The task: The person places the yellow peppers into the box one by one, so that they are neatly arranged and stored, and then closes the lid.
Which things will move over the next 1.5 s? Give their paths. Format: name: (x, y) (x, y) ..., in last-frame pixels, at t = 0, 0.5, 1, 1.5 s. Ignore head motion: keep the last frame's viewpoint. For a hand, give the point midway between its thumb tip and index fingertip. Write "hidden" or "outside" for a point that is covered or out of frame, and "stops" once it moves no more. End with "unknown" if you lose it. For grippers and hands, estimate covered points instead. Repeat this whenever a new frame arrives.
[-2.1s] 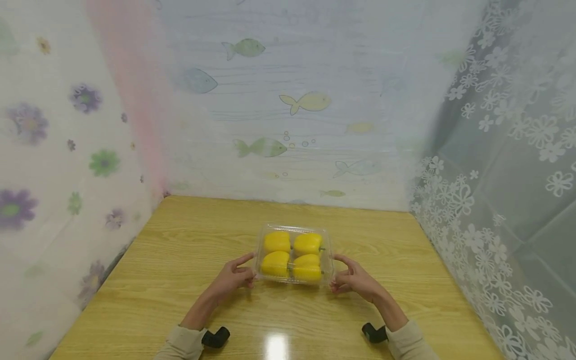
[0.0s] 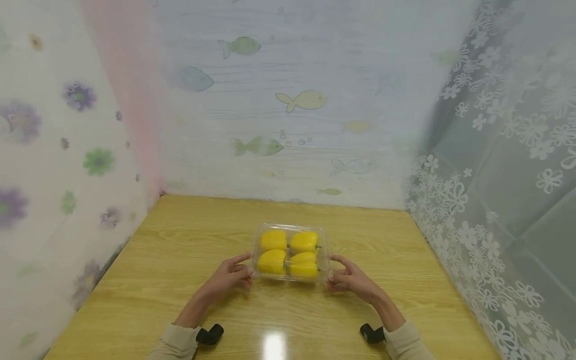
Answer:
left hand: (250, 262) (243, 258) (217, 231) (208, 222)
right hand: (326, 265) (338, 259) (363, 237) (368, 231)

